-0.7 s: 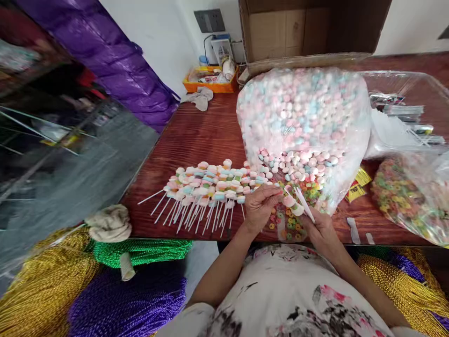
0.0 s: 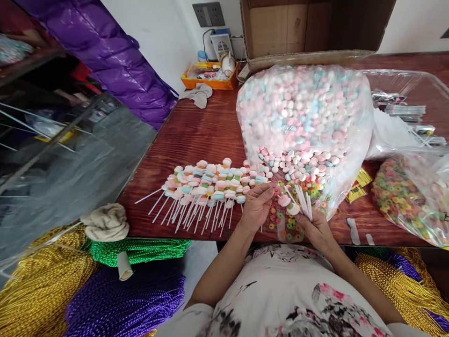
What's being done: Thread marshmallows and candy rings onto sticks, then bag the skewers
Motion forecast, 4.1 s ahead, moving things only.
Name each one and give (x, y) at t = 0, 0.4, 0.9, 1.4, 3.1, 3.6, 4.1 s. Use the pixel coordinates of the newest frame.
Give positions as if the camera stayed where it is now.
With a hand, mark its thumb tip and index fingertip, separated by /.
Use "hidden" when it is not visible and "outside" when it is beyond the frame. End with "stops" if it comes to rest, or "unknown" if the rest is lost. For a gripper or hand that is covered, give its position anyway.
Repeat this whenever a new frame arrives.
bundle of white sticks: (305, 204) (305, 204) (311, 205) (335, 204) hidden hidden (344, 210)
marshmallow and candy ring skewer: (289, 204) (290, 204) (299, 206) (318, 196) hidden hidden (325, 202)
pale marshmallow: hidden hidden hidden hidden (288, 163) (294, 183) (301, 213)
red candy ring: (276, 190) (281, 192) (293, 197) (315, 189) hidden hidden (323, 191)
left hand: (277, 190)/(276, 185) (280, 194)/(278, 185) (296, 202)/(297, 199) (278, 165)/(278, 166) (287, 170)/(286, 174) unknown
right hand: (296, 214)/(296, 223) (296, 214)/(300, 225) (302, 215)/(306, 227) (322, 211)/(325, 222) unknown

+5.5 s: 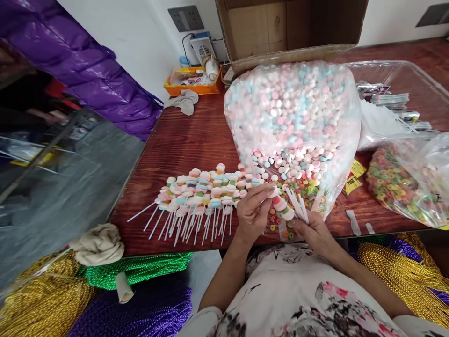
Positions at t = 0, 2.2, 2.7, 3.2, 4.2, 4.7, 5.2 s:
bundle of white sticks: (299, 207) (361, 200) (354, 188) (338, 198) (335, 204) (320, 203) (311, 210)
white skewer stick: hidden hidden hidden (319, 195) (315, 197) (303, 194) (294, 202)
pink marshmallow: hidden hidden hidden hidden hidden (286, 175) (281, 189)
right hand: (290, 219)/(296, 230) (345, 193)/(332, 198) (350, 192)/(335, 197) (332, 207)/(329, 209) (325, 211)/(323, 220) (319, 211)/(312, 214) (311, 218)/(301, 219)

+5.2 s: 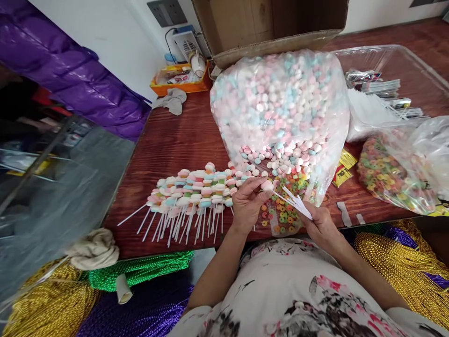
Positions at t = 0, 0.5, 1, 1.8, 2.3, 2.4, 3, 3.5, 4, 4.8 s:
bundle of white sticks: (299, 205) (307, 203) (319, 187) (319, 201) (304, 212) (304, 207) (306, 215) (309, 209) (298, 213) (302, 205)
white skewer stick: (282, 198) (283, 202) (298, 183) (301, 198) (287, 205) (287, 205) (288, 209) (287, 206) (280, 210) (280, 204)
pink marshmallow: (267, 185) (268, 188) (295, 178) (303, 199) (290, 206) (290, 205) (291, 211) (290, 208) (283, 211) (284, 205)
green candy ring: hidden hidden hidden hidden (269, 194) (269, 196) (269, 199) (260, 203) (261, 202) (294, 191)
left hand: (273, 192)/(265, 178) (270, 194)/(267, 187) (265, 188)/(272, 181) (279, 194)/(279, 195) (275, 203)/(263, 197) (275, 202)/(262, 198) (275, 209)/(263, 202) (263, 211)/(254, 206) (266, 209)/(255, 205) (280, 210)/(285, 204)
right hand: (299, 213)/(289, 214) (294, 213)/(288, 218) (302, 191)/(300, 196) (311, 212)/(309, 220) (301, 217)/(301, 227) (302, 217)/(303, 227) (304, 224)/(304, 233) (297, 223)/(295, 225) (295, 224)/(297, 233) (292, 218)/(295, 227)

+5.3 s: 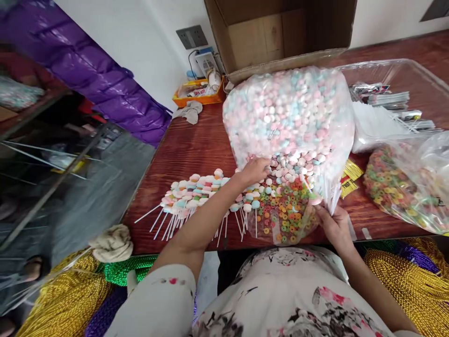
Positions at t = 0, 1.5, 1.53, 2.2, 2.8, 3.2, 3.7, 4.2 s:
bundle of white sticks: (333, 198) (294, 215) (295, 215) (299, 207) (322, 208) (311, 214) (295, 220) (302, 219)
white skewer stick: (314, 198) (281, 210) (282, 210) (286, 207) (302, 204) (295, 212) (281, 216) (285, 218)
pink marshmallow: (316, 200) (287, 216) (288, 216) (289, 210) (307, 210) (301, 217) (288, 221) (292, 222)
green candy ring: (313, 196) (283, 212) (283, 212) (285, 207) hidden hidden hidden (288, 220)
white and pale blue marshmallow: (269, 168) (268, 196) (268, 196) (274, 196) (301, 203) (294, 211) (280, 215) (283, 215)
small candy ring: hidden hidden hidden hidden hidden hidden (264, 205) (275, 210)
left hand: (269, 172)/(270, 172) (266, 202)/(269, 199) (266, 203)/(269, 199) (277, 205)/(280, 192) (269, 218)/(274, 218) (279, 215)/(278, 219) (264, 208)/(260, 203) (277, 216)/(270, 195)
right hand: (315, 208)/(317, 218) (292, 224)/(292, 233) (291, 223)/(291, 232) (291, 217)/(285, 221) (309, 217)/(313, 228) (305, 224)/(303, 230) (294, 228)/(296, 237) (296, 228)/(299, 239)

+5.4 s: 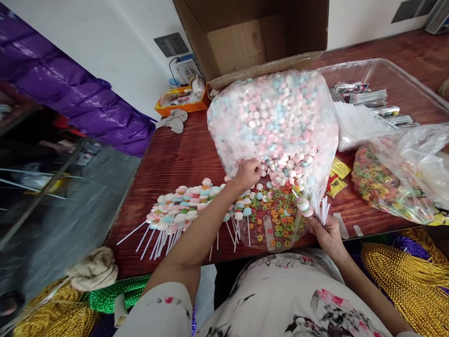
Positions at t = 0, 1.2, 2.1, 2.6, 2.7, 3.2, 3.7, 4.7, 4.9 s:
bundle of white sticks: (322, 211) (296, 215) (284, 218) (276, 212) (278, 213) (276, 214) (260, 219) (336, 200) (344, 211)
white skewer stick: (304, 205) (280, 214) (267, 217) (263, 211) (262, 209) (259, 212) (215, 217) hidden hidden
pink marshmallow: (307, 212) (288, 218) (274, 225) (268, 217) (268, 216) (268, 217) (222, 224) hidden hidden
green candy ring: hidden (284, 216) (271, 221) (266, 214) (265, 213) hidden hidden hidden hidden
white and pale blue marshmallow: (303, 204) (280, 213) (268, 217) (263, 210) (262, 209) (261, 213) hidden hidden hidden
pink and white marshmallow: hidden (257, 196) (256, 204) (254, 200) (253, 198) (253, 207) (205, 201) hidden hidden
small candy ring: (300, 199) (275, 210) (264, 213) hidden hidden hidden hidden hidden hidden
left hand: (258, 169)/(261, 173) (259, 206)/(254, 192) (256, 207)/(251, 203) (253, 206)/(250, 201) (253, 205)/(250, 200) (250, 205)/(254, 199) (206, 214)/(201, 194) (257, 184)/(261, 180) (261, 182)/(265, 182)
right hand: (308, 217)/(313, 229) (290, 225)/(292, 233) (276, 230)/(281, 241) (269, 222)/(268, 229) (268, 222)/(269, 229) (274, 225)/(278, 234) (252, 227)/(255, 238) (314, 204)/(301, 198) (318, 205)/(312, 198)

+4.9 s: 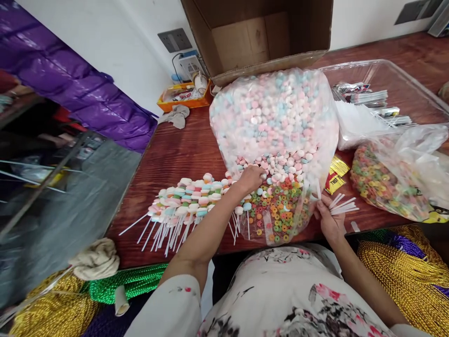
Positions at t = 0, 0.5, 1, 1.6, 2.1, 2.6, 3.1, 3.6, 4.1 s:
bundle of white sticks: (341, 206) (309, 210) (293, 211) (301, 204) (298, 206) (310, 194) (305, 207) (291, 222) (284, 219)
white skewer stick: (319, 191) (285, 197) (272, 206) (270, 205) (268, 203) (288, 195) (286, 202) (267, 211) (268, 209)
blue and white marshmallow: hidden (260, 188) (255, 194) (255, 193) (253, 187) (284, 188) (288, 203) (274, 214) (269, 210)
orange candy ring: hidden hidden hidden hidden hidden hidden hidden (252, 201) (260, 204)
left hand: (261, 178)/(265, 178) (265, 192)/(260, 181) (260, 200)/(253, 193) (257, 199)/(259, 198) (255, 192)/(251, 183) (253, 198)/(258, 192) (263, 206)/(267, 206) (255, 208)/(250, 199) (259, 206)/(258, 202)
right hand: (316, 201)/(310, 194) (298, 214)/(296, 220) (287, 219)/(288, 228) (278, 218)/(279, 223) (275, 214)/(274, 217) (286, 201)/(288, 204) (296, 217)/(296, 224) (286, 227)/(283, 234) (281, 223)/(278, 231)

